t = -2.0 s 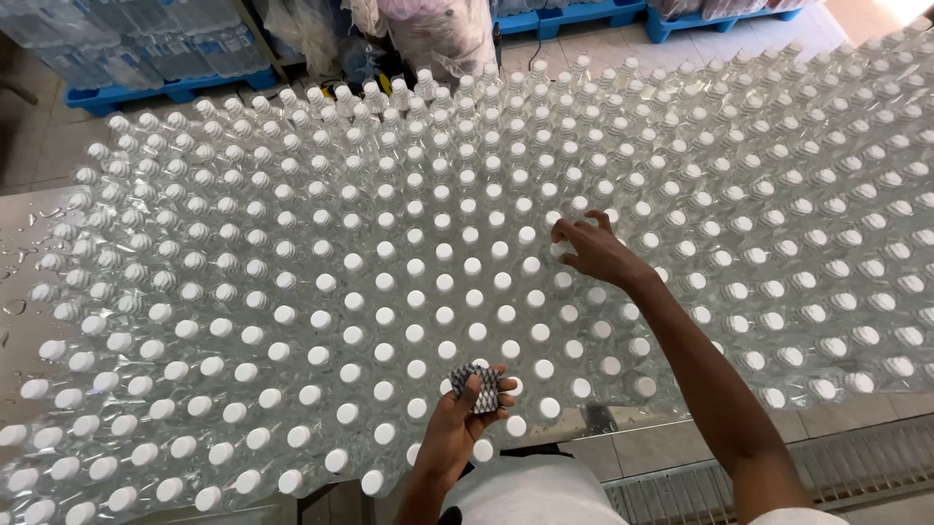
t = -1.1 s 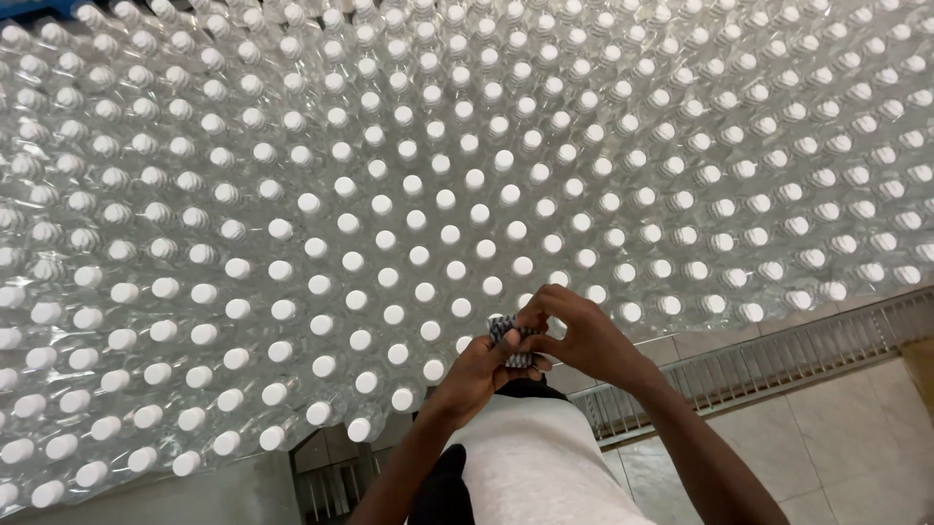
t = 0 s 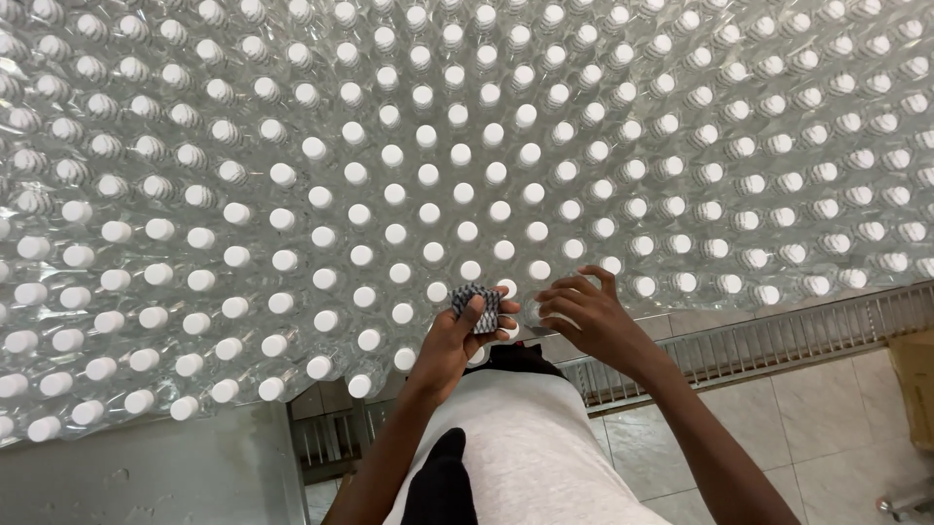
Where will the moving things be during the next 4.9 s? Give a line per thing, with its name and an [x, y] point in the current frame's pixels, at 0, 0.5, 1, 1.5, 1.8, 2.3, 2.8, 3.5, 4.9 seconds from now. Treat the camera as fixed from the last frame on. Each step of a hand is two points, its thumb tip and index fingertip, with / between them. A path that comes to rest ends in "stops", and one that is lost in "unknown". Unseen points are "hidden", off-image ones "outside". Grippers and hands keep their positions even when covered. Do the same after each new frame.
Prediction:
stack of black-and-white patterned seals: [476, 308] [481, 310] [502, 312] [493, 304] [445, 295] [460, 300] [464, 301] [461, 301] [475, 299]
clear plastic cap seal: hidden hidden hidden [524, 282] [522, 268] [535, 271] [537, 269] [535, 271] hidden
left hand: [478, 296]/[505, 291] [484, 299]/[510, 292] [512, 305]/[538, 309] [502, 292]/[527, 300] [446, 282]/[472, 272] [460, 288]/[485, 277] [466, 290]/[489, 279] [464, 289]/[487, 278] [479, 287]/[505, 280]
right hand: [542, 324]/[543, 319] [537, 326]/[532, 305] [523, 319]/[525, 300] [534, 284]/[531, 269] [529, 266]/[519, 263] [540, 280]/[544, 276] [537, 278]/[540, 273] [539, 287]/[545, 278] [524, 220]/[511, 210]

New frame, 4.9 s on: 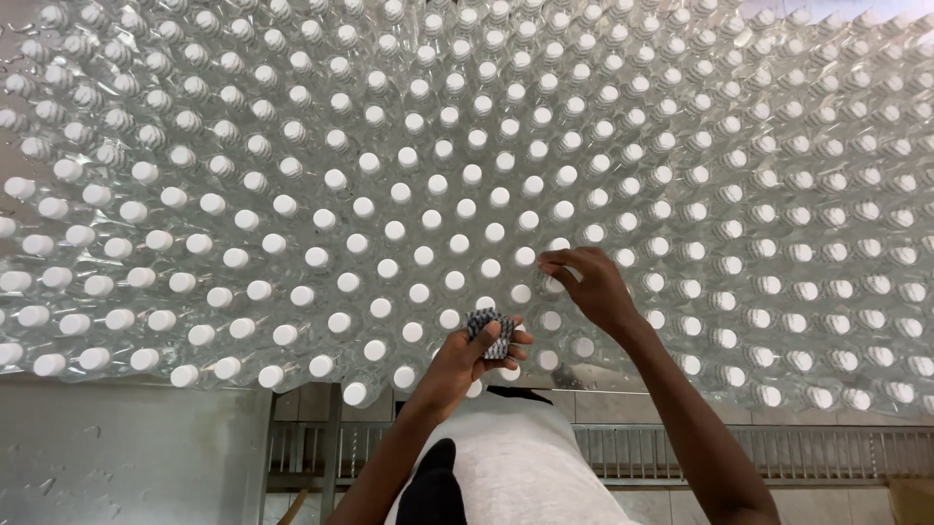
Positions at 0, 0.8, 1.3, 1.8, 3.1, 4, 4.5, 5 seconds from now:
clear plastic cap seal: hidden hidden hidden hidden hidden [547, 237] [567, 247] [562, 246]
left hand: [496, 322]/[520, 321] [495, 317]/[519, 316] [491, 316]/[516, 313] [493, 317]/[519, 313] [514, 319]/[539, 329] [479, 311]/[506, 311] stops
right hand: [549, 269]/[539, 257] [555, 300]/[564, 296] [557, 297]/[559, 293] [554, 298]/[549, 269] [517, 338]/[514, 308] [549, 235]/[537, 226] [564, 252]/[565, 248] [556, 262]/[562, 254]

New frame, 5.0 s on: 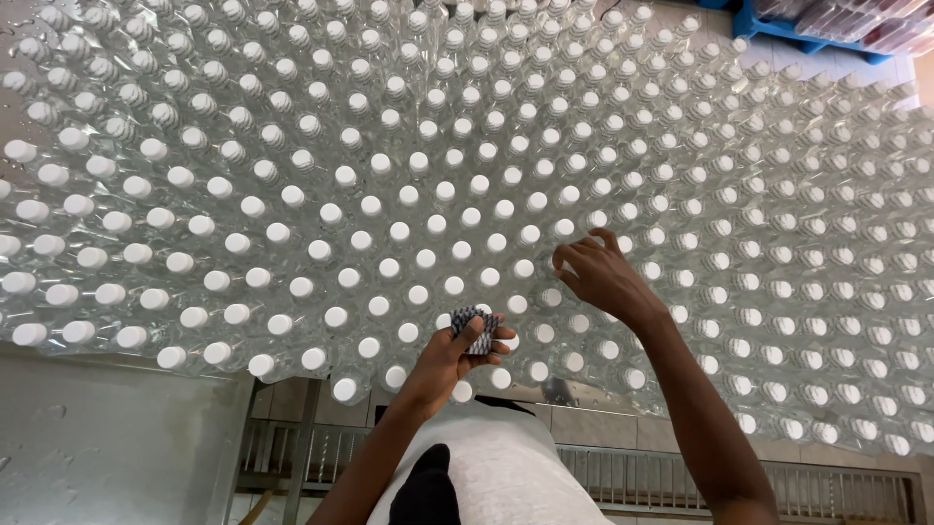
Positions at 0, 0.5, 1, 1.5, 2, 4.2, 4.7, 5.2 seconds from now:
stack of black-and-white patterned seals: [473, 331] [497, 338] [496, 343] [464, 334] [468, 336] hidden hidden hidden
clear plastic cap seal: hidden hidden [522, 308] [557, 221] [568, 227] hidden hidden hidden
left hand: [477, 318]/[502, 317] [507, 324]/[529, 339] [504, 328]/[528, 345] [466, 325]/[492, 321] [470, 325]/[496, 323] unknown
right hand: [554, 278]/[561, 270] [509, 344]/[508, 316] [526, 320]/[520, 298] [554, 215]/[550, 214] [564, 241]/[568, 235] [570, 196]/[574, 189] [570, 196]/[572, 193] [564, 200]/[566, 186]

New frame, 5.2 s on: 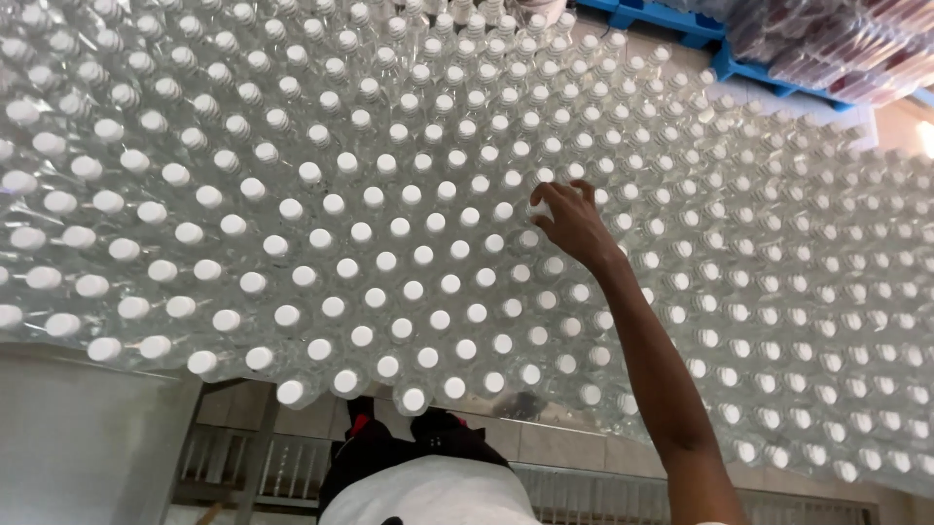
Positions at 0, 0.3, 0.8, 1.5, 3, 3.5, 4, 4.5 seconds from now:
stack of black-and-white patterned seals: hidden [387, 422] [333, 474] [332, 443] [363, 440] [354, 427] [345, 457] [357, 440]
left hand: [358, 489]/[438, 462] [384, 415]/[436, 409] [338, 477]/[365, 504] [336, 437]/[376, 444] [370, 426]/[405, 432] [357, 414]/[397, 424] [353, 450]/[383, 467] [358, 427]/[394, 445]
right hand: [533, 218]/[536, 204] [509, 315]/[513, 301] [360, 483]/[364, 464] [447, 391]/[451, 366] [454, 413]/[460, 414] [448, 414]/[448, 394] [356, 467]/[369, 446] [440, 390]/[447, 372]

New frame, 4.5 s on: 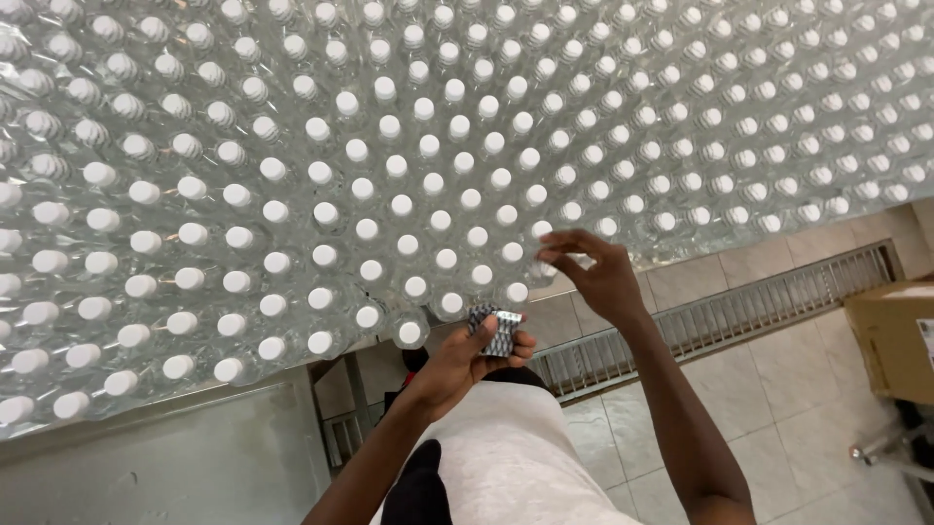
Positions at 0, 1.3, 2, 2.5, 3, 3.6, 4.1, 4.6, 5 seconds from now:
stack of black-and-white patterned seals: [495, 331] [528, 272] [528, 280] [502, 290] [499, 291] [500, 281] [515, 264] [500, 273] [484, 276]
left hand: [493, 318]/[525, 323] [525, 256]/[552, 250] [536, 267]/[560, 275] [504, 279]/[530, 272] [498, 282]/[525, 274] [499, 268]/[528, 264] [520, 250]/[547, 259] [502, 263]/[529, 254] [485, 266]/[511, 257]
right hand: [543, 260]/[542, 242] [564, 246]/[559, 231] [551, 269]/[548, 251] [534, 181]/[530, 167] [546, 197]/[538, 189] [539, 210]/[529, 188] [531, 262]/[527, 244] [536, 152]/[527, 134] [534, 164]/[525, 151]

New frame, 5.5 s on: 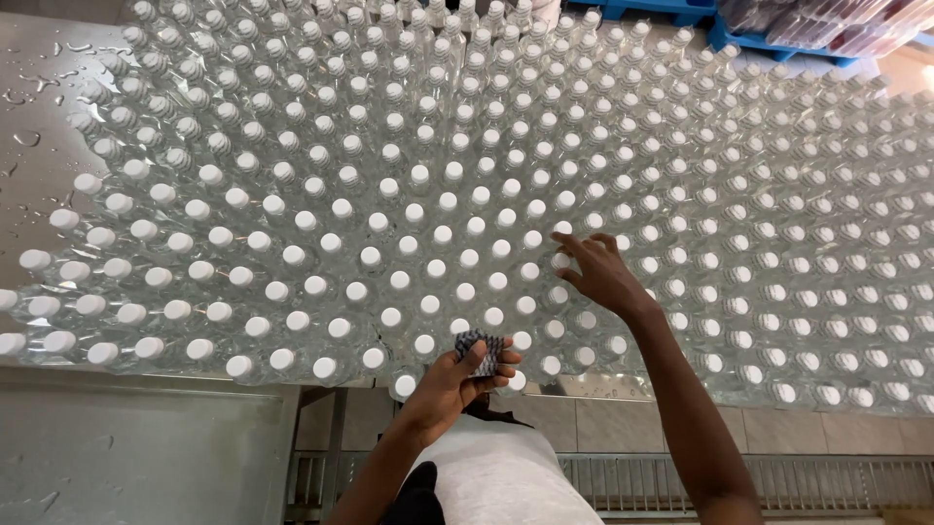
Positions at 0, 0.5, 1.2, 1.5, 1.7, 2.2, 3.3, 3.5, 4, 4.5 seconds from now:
stack of black-and-white patterned seals: [479, 351] [479, 353] [485, 350] [484, 335] [485, 328] [497, 323] [501, 334] [486, 332] [486, 335] [519, 337]
clear plastic cap seal: hidden hidden [557, 245] [559, 216] [563, 225] [565, 228] hidden hidden hidden hidden
left hand: [479, 344]/[510, 344] [485, 342]/[513, 350] [487, 341]/[519, 346] [485, 326]/[513, 328] [488, 319]/[515, 321] [498, 314]/[525, 315] [505, 327]/[529, 326] [490, 326]/[515, 323] [488, 329]/[513, 324] [524, 331]/[548, 330]
right hand: [558, 275]/[552, 240] [501, 356]/[507, 328] [561, 243]/[560, 235] [558, 212]/[552, 210] [561, 233]/[562, 225] [563, 243]/[564, 231] [578, 181]/[573, 176] [564, 187]/[559, 181] [565, 211]/[570, 206] [555, 305]/[546, 277]

